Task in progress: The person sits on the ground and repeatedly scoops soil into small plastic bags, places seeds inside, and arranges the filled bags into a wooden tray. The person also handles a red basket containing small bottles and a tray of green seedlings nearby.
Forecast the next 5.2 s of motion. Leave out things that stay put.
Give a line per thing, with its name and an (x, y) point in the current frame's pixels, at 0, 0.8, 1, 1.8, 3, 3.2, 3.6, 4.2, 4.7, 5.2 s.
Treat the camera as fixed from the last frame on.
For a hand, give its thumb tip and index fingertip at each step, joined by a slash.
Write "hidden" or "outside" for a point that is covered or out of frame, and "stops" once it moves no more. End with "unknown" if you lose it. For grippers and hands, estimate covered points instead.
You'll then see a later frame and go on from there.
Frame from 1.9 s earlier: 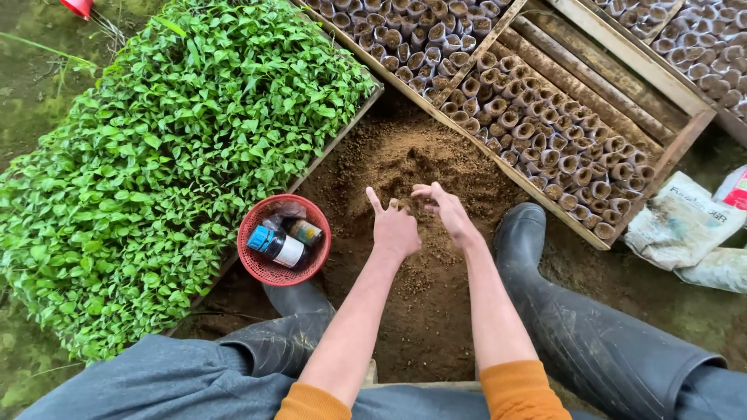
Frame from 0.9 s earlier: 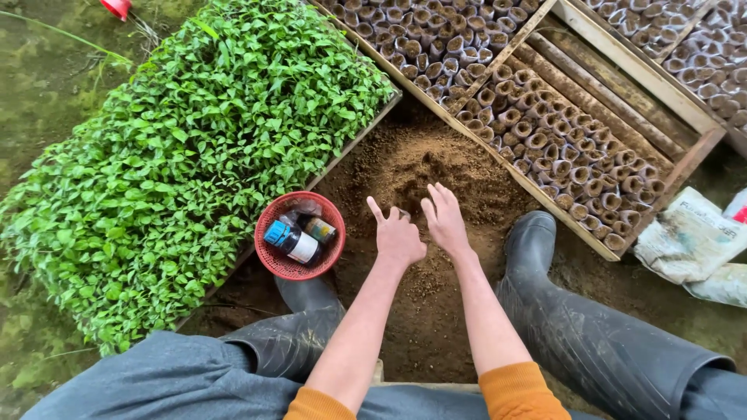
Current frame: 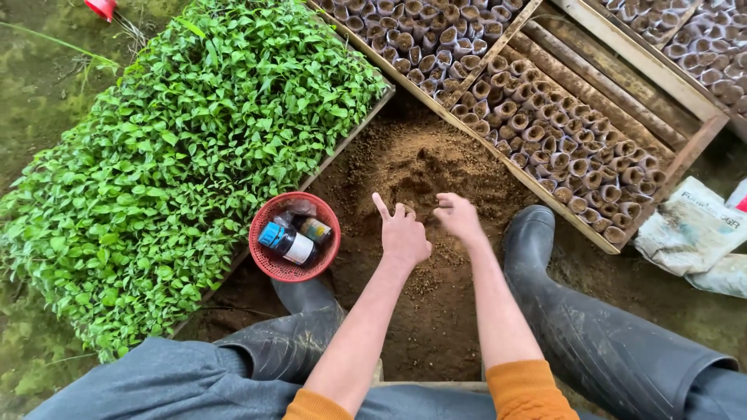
right hand: (434, 215)/(437, 195) (428, 211)/(427, 192) (412, 220)/(420, 194) (416, 212)/(420, 212) (422, 186)/(421, 185) (431, 175)/(423, 172) (418, 196)/(425, 178) (414, 198)/(414, 183) (407, 230)/(403, 211) (414, 217)/(412, 195)

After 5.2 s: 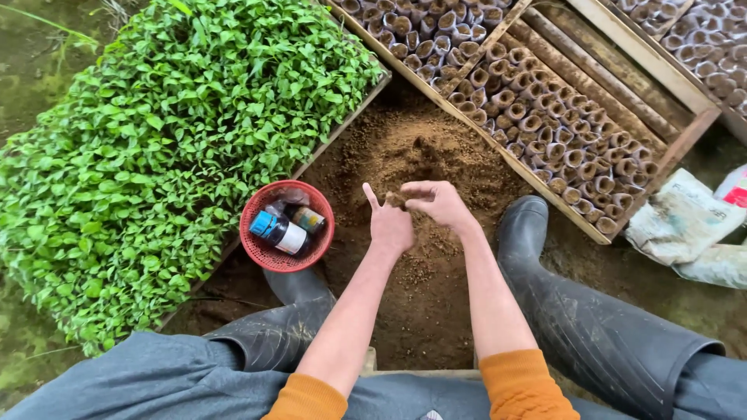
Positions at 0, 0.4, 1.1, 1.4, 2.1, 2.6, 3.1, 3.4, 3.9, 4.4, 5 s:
small plastic soil bag: hidden hidden hidden (403, 214) (382, 216) (364, 216) (397, 208) (404, 203) (403, 204) (413, 201) (411, 206)
left hand: (414, 231)/(401, 215) (405, 225)/(396, 214) (412, 232)/(406, 214) (408, 240)/(405, 218) (369, 203)/(388, 206) (349, 201)/(367, 207) (384, 192)/(399, 199) (391, 188)/(406, 198) (391, 185)/(409, 195) (407, 181)/(418, 196) (411, 185)/(416, 204)
right hand: (407, 209)/(405, 188) (399, 223)/(401, 200) (418, 211)/(404, 204) (406, 212)/(401, 210) (377, 226)/(377, 224) (390, 219)/(386, 197) (391, 203)/(390, 191) (424, 201)/(408, 195) (424, 201)/(410, 192) (420, 193)/(420, 192) (416, 198)/(414, 191)

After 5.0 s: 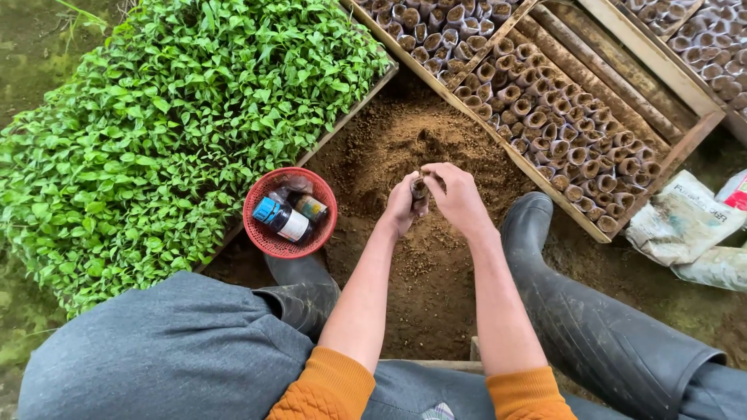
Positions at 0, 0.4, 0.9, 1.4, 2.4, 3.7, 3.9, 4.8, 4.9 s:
small plastic soil bag: (418, 189) (421, 190) (422, 192) (420, 181) (415, 185) (385, 170) (403, 173) stops
left hand: (417, 169)/(421, 188) (423, 171)/(426, 191) (426, 172)/(423, 194) (414, 163)/(430, 176) (414, 158)/(420, 184) (373, 153)/(390, 163) (396, 156)/(405, 165) (400, 149)/(411, 170) (400, 153)/(407, 173)
right hand: (424, 180)/(421, 174) (425, 177)/(425, 177) (426, 183)/(424, 180) (428, 198)/(437, 193) (417, 177)/(415, 170) (411, 167)/(412, 155) (396, 172)/(401, 153) (412, 184)/(412, 179) (409, 185)/(408, 171)

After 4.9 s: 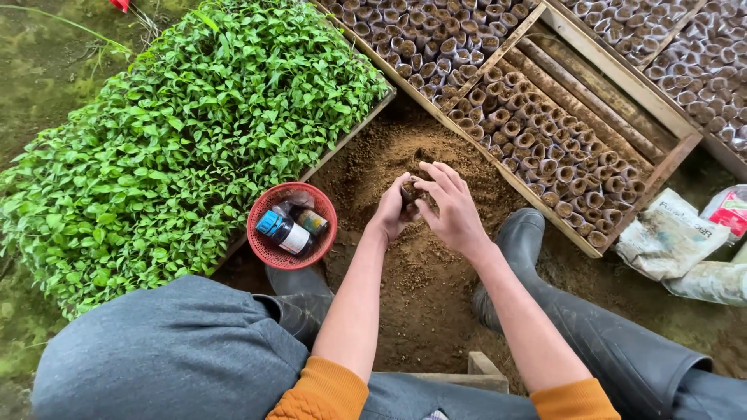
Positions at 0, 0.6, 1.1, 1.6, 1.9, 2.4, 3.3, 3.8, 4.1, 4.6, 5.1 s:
left hand: (408, 168)/(415, 188) (410, 166)/(423, 184) (410, 167)/(425, 183) (423, 168)/(433, 185) (417, 167)/(430, 184) (420, 168)/(431, 188) (422, 165)/(428, 184) (417, 165)/(429, 181) (423, 170)/(433, 186) (419, 164)/(431, 177) (416, 168)/(428, 182)
right hand: (417, 199)/(416, 186) (415, 198)/(423, 187) (417, 198)/(423, 188) (420, 197)/(426, 190) (416, 199)/(425, 196) (422, 198)/(428, 196) (417, 200)/(428, 190) (415, 202)/(430, 191) (423, 197)/(425, 192) (418, 195)/(426, 186) (412, 200)/(418, 190)

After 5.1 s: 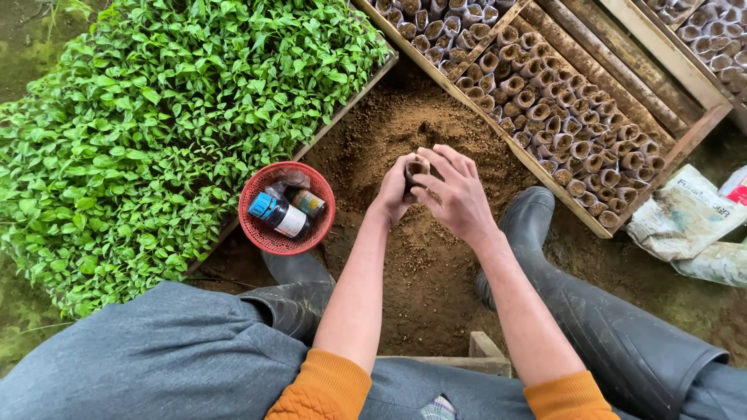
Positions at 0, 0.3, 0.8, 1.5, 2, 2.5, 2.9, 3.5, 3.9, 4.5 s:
small plastic soil bag: (414, 171) (389, 176) (380, 175) (397, 180) (390, 179) (389, 180) (386, 180) (376, 179) (388, 176) (392, 177)
left hand: (413, 153)/(424, 167) (387, 156)/(403, 164) (375, 157)/(386, 164) (397, 160)/(408, 171) (385, 158)/(399, 171) (383, 162)/(398, 172) (383, 163)/(397, 172) (368, 161)/(382, 171) (377, 158)/(393, 168) (389, 158)/(405, 168)
right hand: (409, 188)/(415, 177) (428, 170)/(432, 156) (413, 175)/(409, 172) (417, 184)/(397, 168) (401, 189)/(394, 183) (408, 190)/(384, 176) (410, 185)/(388, 172) (409, 202)/(402, 195) (412, 170)/(411, 166) (394, 193)/(389, 174)

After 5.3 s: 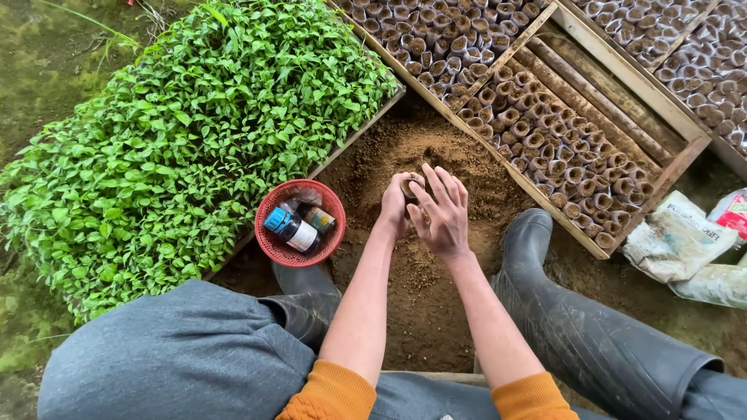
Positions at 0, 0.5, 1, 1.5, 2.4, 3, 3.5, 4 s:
small plastic soil bag: (410, 188) (409, 188) (411, 188) (410, 188) (435, 197) (520, 121) (552, 41) (523, 52)
left hand: (408, 171)/(421, 180) (408, 170)/(420, 179) (408, 170)/(420, 180) (403, 171)/(422, 182) (413, 172)/(444, 179) (461, 251)/(440, 203) (454, 256)/(437, 204) (454, 253)/(436, 204)
right hand: (408, 204)/(409, 183) (411, 201)/(410, 180) (408, 205)/(408, 181) (432, 189)/(428, 164) (436, 206)/(434, 192) (512, 131)/(512, 120) (550, 44)/(550, 33) (523, 54)/(526, 54)

